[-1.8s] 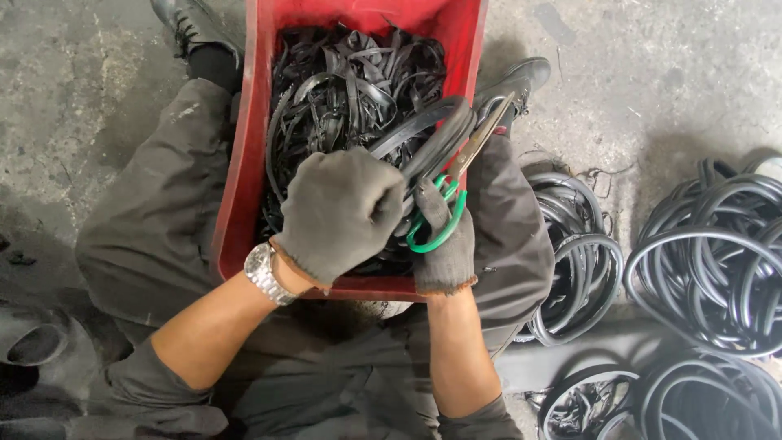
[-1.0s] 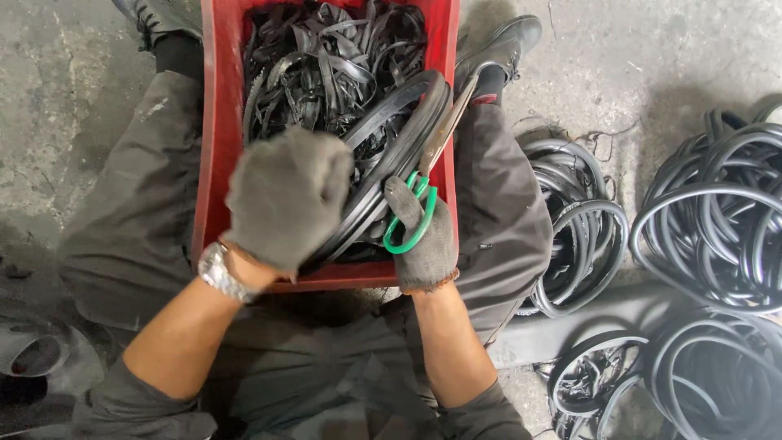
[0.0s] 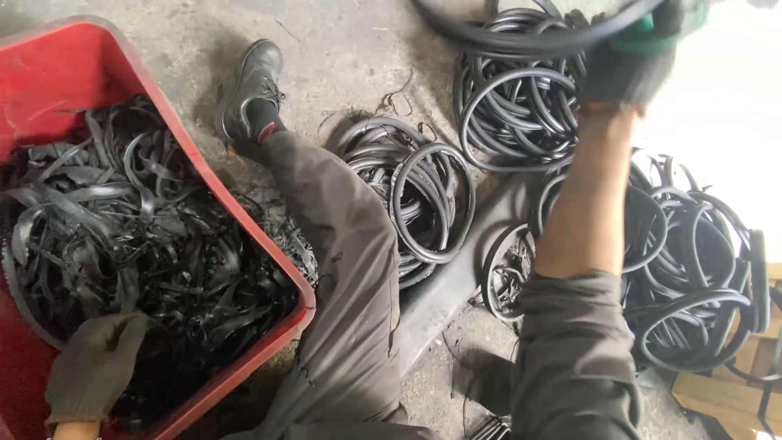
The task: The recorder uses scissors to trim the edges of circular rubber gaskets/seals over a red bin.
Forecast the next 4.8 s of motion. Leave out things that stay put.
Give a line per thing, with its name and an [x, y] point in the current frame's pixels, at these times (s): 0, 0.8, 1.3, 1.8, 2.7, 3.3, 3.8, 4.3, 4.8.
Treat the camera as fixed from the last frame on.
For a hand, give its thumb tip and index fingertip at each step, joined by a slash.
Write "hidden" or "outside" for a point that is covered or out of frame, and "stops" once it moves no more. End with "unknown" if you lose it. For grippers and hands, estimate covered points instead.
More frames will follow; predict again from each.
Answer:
green-handled scissors: [660, 27] [429, 173] [340, 196] [430, 226] [471, 197] [671, 197] [390, 235] [370, 254] [382, 251]
black rubber gasket with ragged edge: [431, 203] [431, 203] [431, 203] [431, 203] [459, 201] [533, 157] [416, 190] [419, 198] [419, 199]
red plastic bin of rubber scraps: [128, 232] [128, 232] [128, 232] [128, 232] [128, 232] [128, 232] [140, 253] [133, 251] [127, 254]
left hand: [142, 321]/[138, 327] [128, 282]/[130, 260] [197, 294]/[183, 289] [207, 321]/[194, 317] [190, 323]/[180, 320] [189, 317]/[178, 313] [177, 318]/[165, 316] [171, 318]/[157, 318] [168, 321]/[159, 322]
right hand: [564, 50]/[571, 57] [406, 184]/[409, 186] [317, 219]/[329, 218] [404, 229]/[407, 240] [466, 211]/[472, 210] [643, 140]/[636, 142] [394, 240]/[402, 236] [371, 266]/[384, 256] [384, 264]/[393, 255]

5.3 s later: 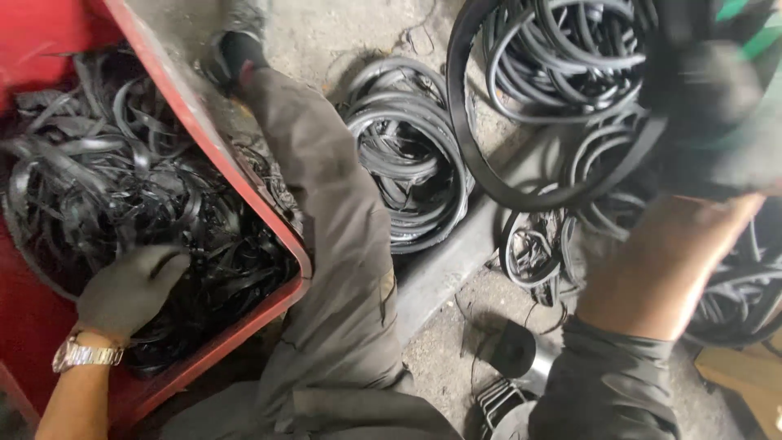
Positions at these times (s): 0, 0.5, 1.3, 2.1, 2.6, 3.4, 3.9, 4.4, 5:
green-handled scissors: [748, 24] [540, 56] [329, 89] [267, 98] [185, 202] [247, 127] [203, 211] [92, 155] outside
black rubber gasket with ragged edge: [562, 86] [389, 121] [138, 172] [77, 211] [124, 242] [151, 192] [92, 239] outside [42, 298]
red plastic bin of rubber scraps: [122, 202] [57, 229] [25, 263] stops
left hand: [186, 258]/[178, 254] [107, 152]/[159, 116] outside outside [97, 277]/[134, 285] [29, 211]/[30, 202] [70, 246]/[115, 213] outside outside/[87, 285]

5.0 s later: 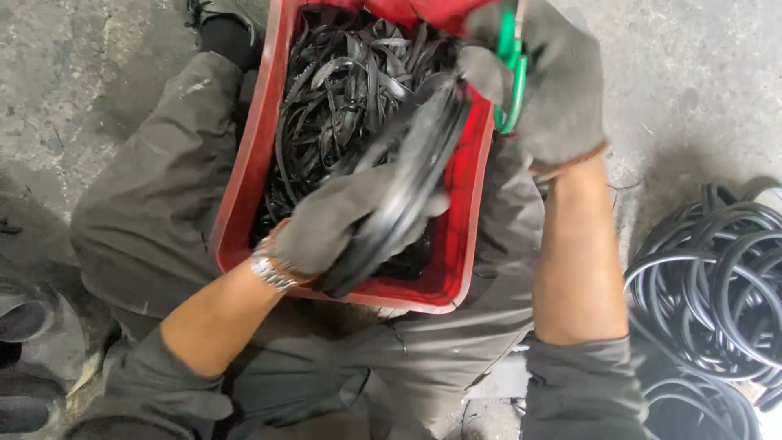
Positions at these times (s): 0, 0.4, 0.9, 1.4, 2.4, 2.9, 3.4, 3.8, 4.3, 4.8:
green-handled scissors: [514, 49] [498, 197] [452, 259] [440, 262] [447, 272] [448, 262] [447, 252] [446, 247] [445, 239] [445, 233]
black rubber gasket with ragged edge: [397, 183] [430, 138] [421, 148] [423, 157] [421, 162] stops
left hand: [373, 173]/[431, 203] [419, 100]/[478, 106] [422, 110]/[459, 108] [424, 113]/[462, 108] [424, 115]/[462, 128] [425, 115]/[463, 130] [425, 110]/[456, 138] [424, 117]/[457, 144] [420, 115]/[457, 128] [421, 121]/[458, 124]
right hand: [455, 88]/[468, 60] [484, 210]/[504, 208] [439, 279]/[460, 267] [423, 280]/[453, 269] [437, 290]/[458, 277] [434, 282]/[461, 272] [433, 269]/[457, 264] [432, 265]/[458, 259] [430, 258]/[454, 255] [429, 253]/[453, 253]

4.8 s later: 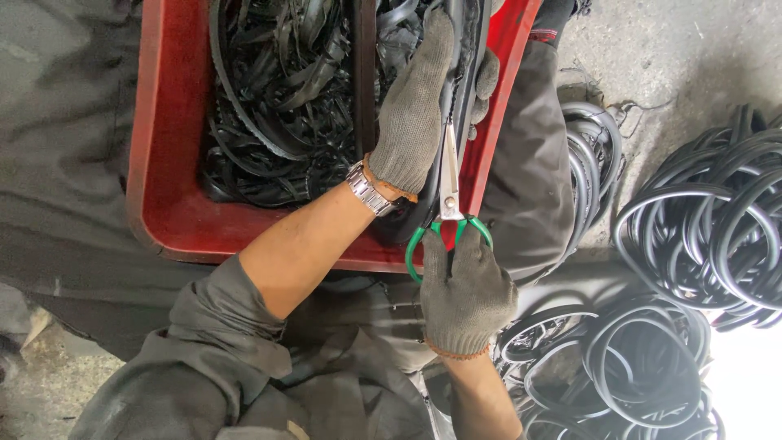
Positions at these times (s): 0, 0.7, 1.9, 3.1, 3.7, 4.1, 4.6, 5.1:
green-handled scissors: [450, 203] [454, 185] [486, 190] [573, 245] [464, 206] [472, 206] [473, 212] [475, 234]
black rubber gasket with ragged edge: [425, 101] [426, 99] [434, 95] [437, 105] [428, 107] [429, 107] [436, 99] [467, 37]
left hand: [438, 22]/[495, 25] [446, 32]/[496, 58] outside/[501, 37] [459, 36]/[508, 74] [448, 42]/[502, 65] [451, 41]/[498, 55] outside outside/[600, 8]
right hand: [426, 230]/[459, 231] [432, 217]/[471, 211] [516, 233]/[460, 221] [555, 268]/[548, 263] [436, 240]/[481, 229] [449, 233]/[482, 230] [455, 242]/[483, 233] [454, 264]/[484, 246]

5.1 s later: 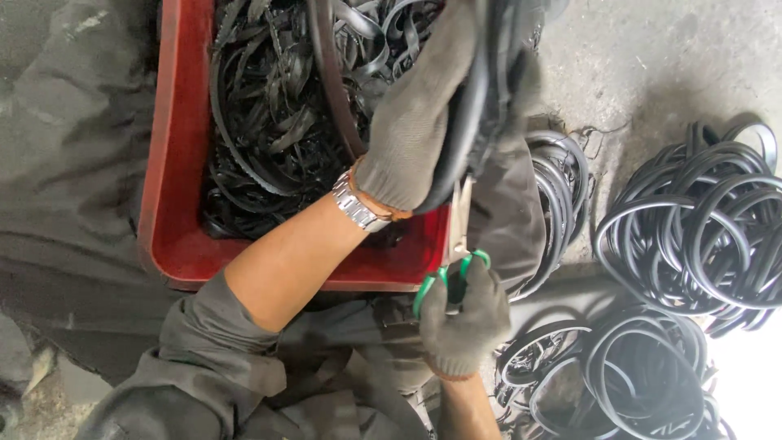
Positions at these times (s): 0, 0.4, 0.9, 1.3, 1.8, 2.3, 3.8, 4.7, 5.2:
green-handled scissors: [457, 247] [434, 239] [437, 227] [439, 217] [445, 198] [481, 175] [447, 220] [451, 204] [455, 203]
black rubber gasket with ragged edge: [422, 79] [403, 110] [404, 109] [403, 108] [403, 112] [406, 114] [404, 124] stops
left hand: [453, 41]/[521, 52] [431, 63]/[481, 81] [437, 86]/[469, 114] [427, 74]/[477, 78] [428, 77]/[473, 81] [439, 106]/[475, 116] [430, 105]/[469, 119] stops
right hand: [441, 276]/[466, 257] [416, 264]/[448, 248] [419, 253]/[451, 243] [418, 243]/[454, 232] [425, 228]/[457, 215] [489, 202]/[487, 193] [432, 248]/[454, 236] [427, 233]/[466, 220] [434, 230]/[466, 218]

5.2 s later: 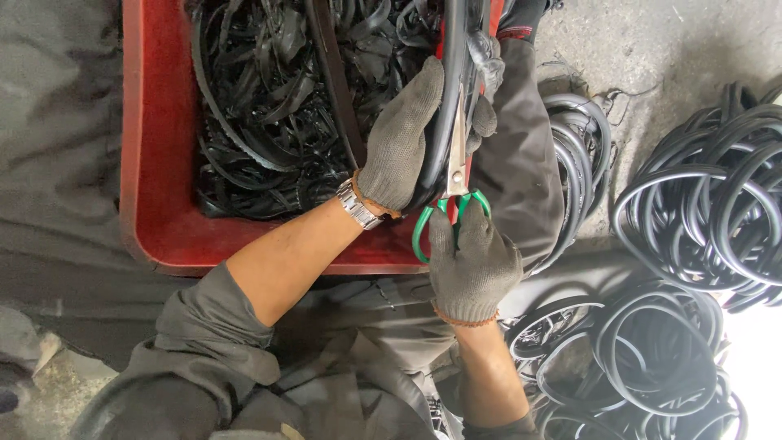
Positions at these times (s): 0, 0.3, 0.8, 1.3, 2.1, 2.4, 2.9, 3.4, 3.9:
green-handled scissors: [457, 178] [457, 188] [470, 222] [441, 194] [459, 212] [463, 205] [457, 186] [475, 158] [491, 115]
black rubber gasket with ragged edge: [401, 88] [404, 78] [438, 58] [403, 74] [410, 83] [411, 86] [403, 84] [406, 86] [396, 81]
left hand: [428, 71]/[476, 79] outside/[467, 9] [464, 42]/outside [425, 52]/[472, 42] [437, 83]/[464, 70] [443, 96]/[465, 98] [437, 86]/[457, 114] [450, 82]/[484, 80] [430, 66]/[481, 50]
right hand: [435, 209]/[469, 195] [438, 216]/[463, 210] [442, 243]/[476, 233] [417, 221]/[450, 217] [444, 235]/[460, 235] [446, 229]/[466, 229] [434, 217]/[468, 206] [455, 195]/[485, 187] [485, 160]/[507, 169]

